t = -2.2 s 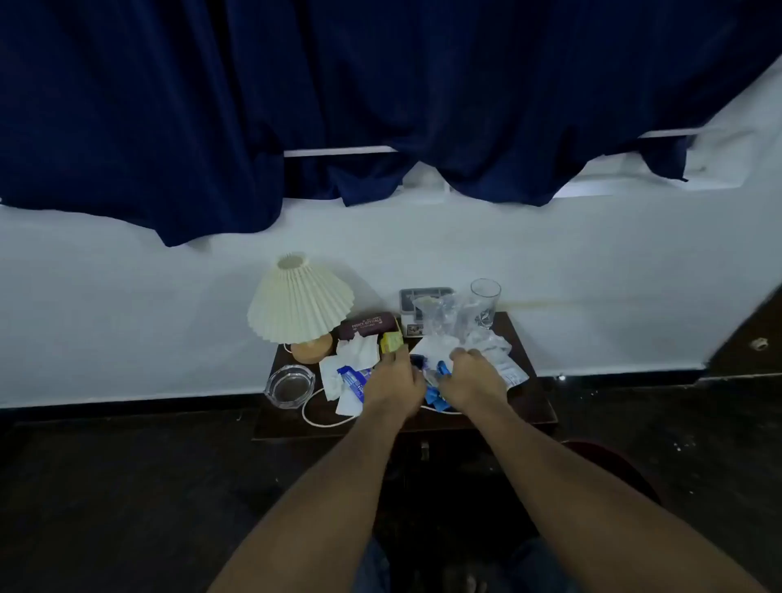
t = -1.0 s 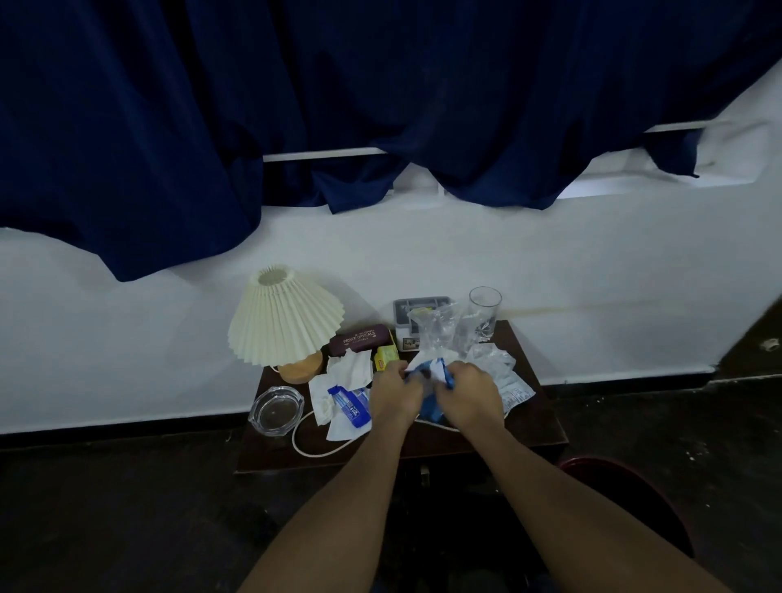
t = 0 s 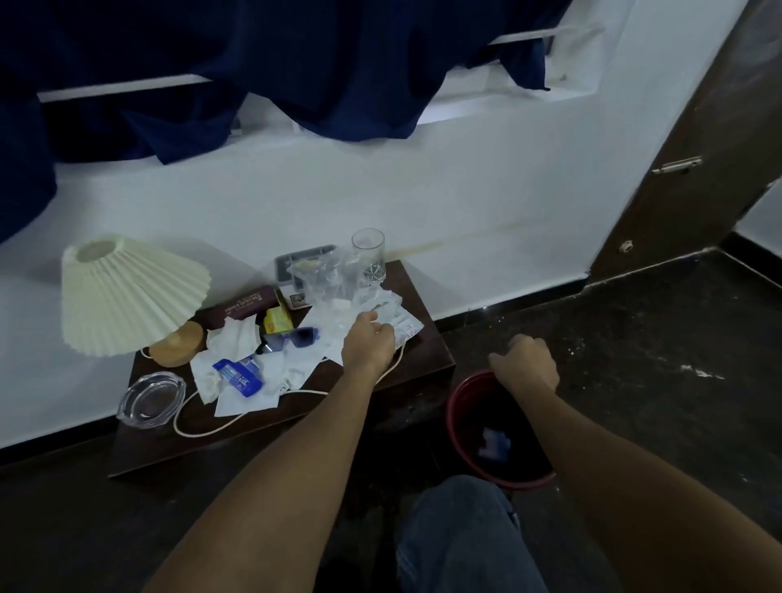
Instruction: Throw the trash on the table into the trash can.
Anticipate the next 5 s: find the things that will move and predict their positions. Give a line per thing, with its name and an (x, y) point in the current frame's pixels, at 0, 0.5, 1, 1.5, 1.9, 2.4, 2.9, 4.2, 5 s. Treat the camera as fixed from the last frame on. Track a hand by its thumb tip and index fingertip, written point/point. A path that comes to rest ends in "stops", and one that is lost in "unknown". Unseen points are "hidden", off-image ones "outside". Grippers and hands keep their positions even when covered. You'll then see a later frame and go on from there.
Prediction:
clear plastic bag: (336, 281) (336, 281) (336, 285) (329, 277) (377, 268) (406, 293) (438, 295) (474, 435) (474, 435)
white and yellow snack packet: (402, 324) (402, 324) (402, 324) (402, 324) (402, 324) (402, 324) (402, 324) (402, 324) (368, 322)
left hand: (384, 327)/(376, 314) (327, 338)/(326, 320) (324, 332)/(323, 320) (325, 284)/(326, 297) (358, 272)/(353, 262) (367, 280)/(376, 269) (434, 288)/(452, 291) (437, 342)/(425, 329) (362, 341)/(365, 335)
right hand: (497, 357)/(511, 352) (359, 326)/(391, 302) (364, 322)/(369, 316) (363, 295)/(370, 297) (404, 206)/(423, 205) (443, 286)/(425, 256) (417, 291)/(422, 257) (501, 391)/(522, 360) (388, 333)/(418, 336)

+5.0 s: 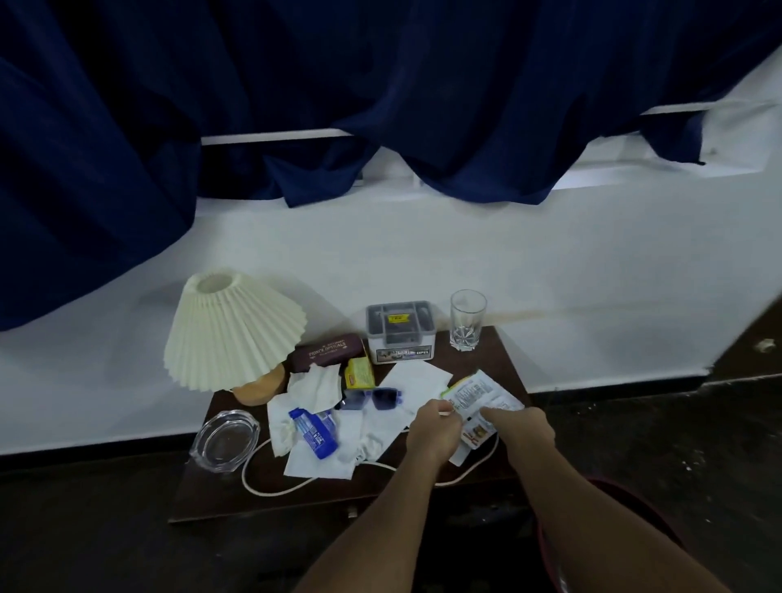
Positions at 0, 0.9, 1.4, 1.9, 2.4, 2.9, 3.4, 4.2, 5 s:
white and yellow snack packet: (479, 406) (507, 379) (558, 419) (662, 496) (627, 561) hidden hidden hidden hidden
large crumpled white tissue: (315, 386) (315, 386) (315, 386) (315, 386) (315, 386) (315, 386) (315, 386) (314, 364) (277, 409)
left hand: (459, 422)/(459, 412) (472, 375)/(476, 361) (481, 399)/(522, 405) (626, 478)/(612, 489) (552, 469)/(539, 447) (410, 418)/(405, 406) (293, 409)/(283, 396) (308, 362)/(320, 393) (267, 423)/(271, 431)
right hand: (485, 414)/(516, 423) (523, 376)/(505, 366) (594, 410)/(554, 404) (670, 485)/(664, 478) (634, 565)/(649, 563) (534, 432)/(527, 427) (331, 396)/(340, 403) (314, 388)/(315, 392) (326, 419)/(336, 418)

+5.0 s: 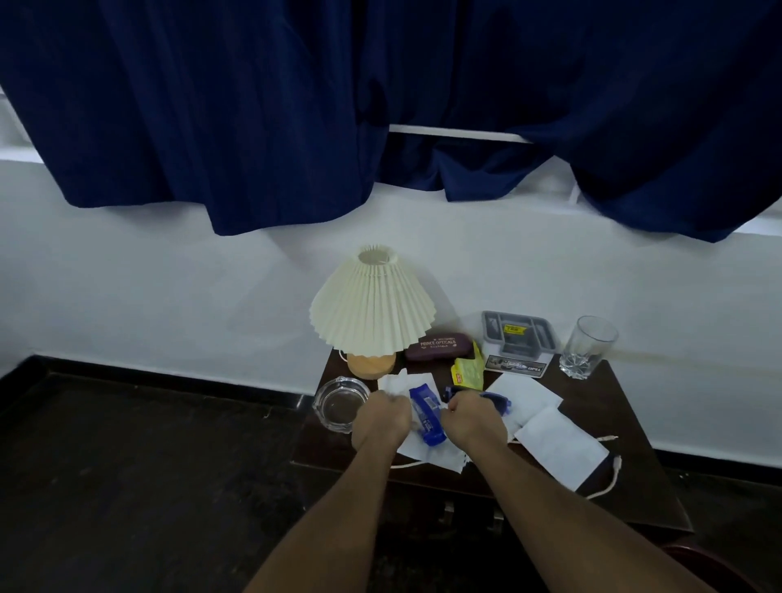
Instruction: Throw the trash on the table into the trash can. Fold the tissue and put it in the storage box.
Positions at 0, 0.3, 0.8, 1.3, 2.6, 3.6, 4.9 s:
large crumpled white tissue: (393, 388) (388, 400) (431, 369) (527, 382) hidden hidden hidden
dark blue wrapper: (428, 413) (426, 410) (453, 405) (556, 423) outside stops
small crumpled tissue scrap: (396, 416) (396, 416) (396, 416) (396, 416) (396, 416) hidden (444, 393)
small crumpled paper scrap: (473, 450) (473, 450) (473, 450) (473, 450) (473, 450) (473, 450) (487, 415)
left hand: (394, 398)/(391, 407) (395, 399)/(393, 409) (434, 373)/(439, 365) (533, 392)/(540, 402) (774, 561)/(741, 545) (433, 415)/(426, 403) (444, 398)/(435, 394)
right hand: (443, 410)/(449, 412) (422, 413)/(446, 411) (453, 405)/(461, 414) (549, 420)/(558, 397) outside (491, 436)/(497, 443) (496, 419)/(492, 422)

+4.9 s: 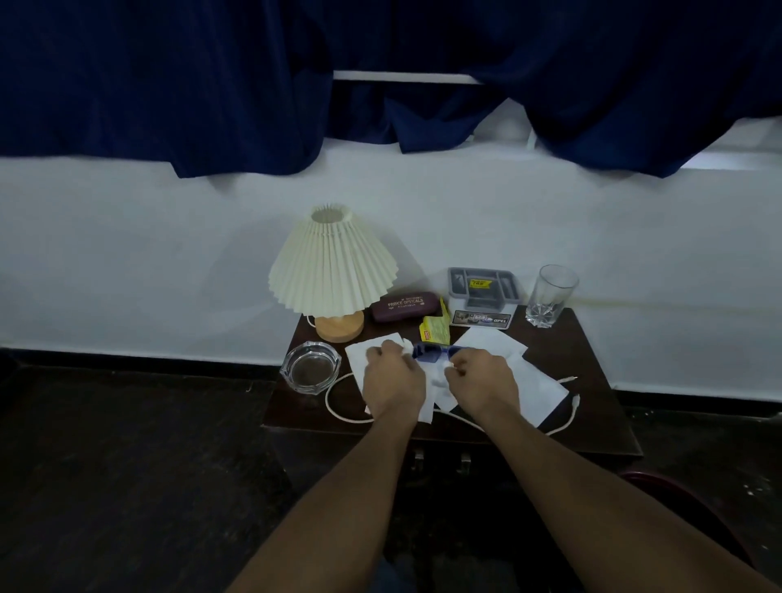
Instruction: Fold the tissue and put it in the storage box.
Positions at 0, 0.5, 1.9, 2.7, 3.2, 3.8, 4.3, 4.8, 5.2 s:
small crumpled tissue scrap: (406, 347) (566, 371) hidden hidden hidden hidden hidden hidden hidden
small crumpled paper scrap: (448, 366) (573, 391) hidden hidden hidden hidden hidden hidden hidden
flat white tissue: (536, 390) (536, 390) (536, 390) (536, 390) (536, 390) (519, 385) (516, 389) (526, 359) (543, 334)
left hand: (404, 352)/(396, 350) (568, 375)/(563, 375) (599, 407)/(601, 402) (481, 383)/(482, 376) (511, 402)/(500, 397) (483, 381)/(481, 373) (472, 374)/(470, 368) (509, 356)/(482, 328) (524, 320)/(518, 324)
right hand: (455, 368)/(452, 371) (586, 383)/(579, 379) (657, 443)/(649, 445) (540, 397)/(551, 391) (526, 390)/(553, 380) (514, 361)/(526, 352) (527, 378)/(550, 367) (531, 354)/(529, 352) (544, 340)/(543, 329)

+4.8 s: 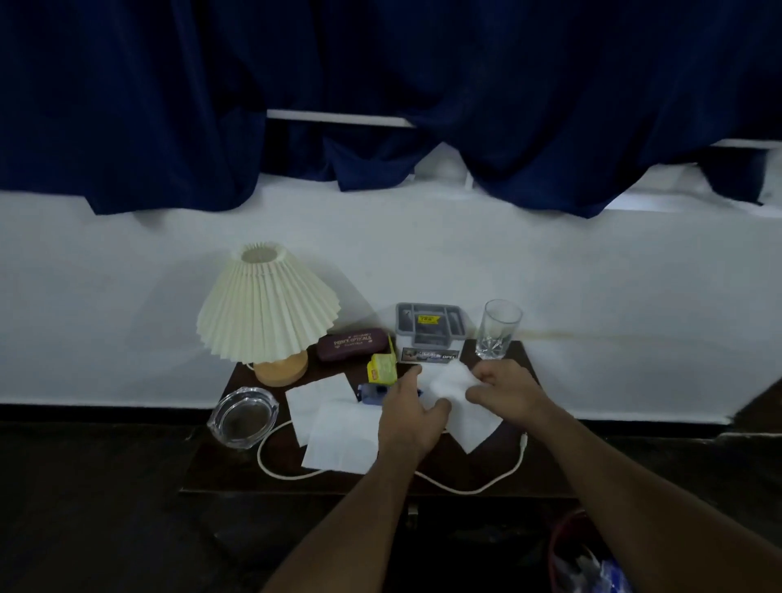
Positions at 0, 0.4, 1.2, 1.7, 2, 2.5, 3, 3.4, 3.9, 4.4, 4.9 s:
flat white tissue: (464, 403) (471, 380) (471, 369) (447, 361) (426, 330) (417, 288) (411, 299) (404, 293) (407, 313) stops
left hand: (449, 401)/(425, 369) (457, 365)/(455, 367) (421, 372)/(453, 364) (423, 363)/(426, 359) (408, 342)/(408, 340) (411, 307)/(393, 279) (405, 308)/(403, 317) (397, 303)/(395, 313) (418, 310)/(403, 316) (404, 319)/(392, 322) (392, 349)/(389, 353)
right hand: (472, 397)/(470, 394) (478, 385)/(479, 373) (503, 364)/(485, 359) (464, 357)/(457, 339) (443, 324)/(437, 309) (435, 275)/(422, 272) (429, 288)/(415, 292) (424, 290)/(406, 291) (426, 304)/(407, 311) (422, 297)/(404, 277) (454, 371)/(461, 367)

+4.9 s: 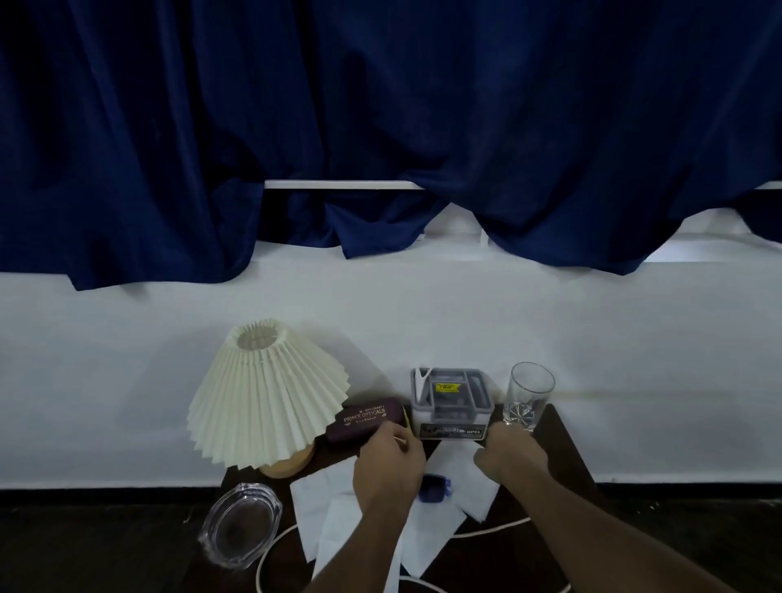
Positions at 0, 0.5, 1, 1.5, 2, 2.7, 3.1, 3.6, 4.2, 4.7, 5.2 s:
flat white tissue: (466, 477) (469, 478) (501, 443) (515, 370) (534, 389) (485, 417) (475, 379) (483, 375) (491, 369) (482, 378) hidden
left hand: (412, 434)/(408, 438) (429, 449)/(427, 446) (463, 431)/(454, 431) (484, 403)/(497, 383) (489, 397)/(536, 389) (490, 409)/(467, 373) (476, 387)/(471, 387) (481, 396)/(478, 391) (490, 405)/(492, 397) (475, 403)/(472, 380) (405, 415)/(401, 404)
right hand: (484, 453)/(491, 445) (485, 471)/(497, 467) (501, 429)/(493, 417) (549, 390)/(533, 376) (579, 392)/(559, 388) (513, 405)/(487, 358) (506, 335)/(526, 381) (506, 355)/(517, 367) (505, 346)/(516, 362) (485, 370)/(493, 382) (475, 383)/(484, 400)

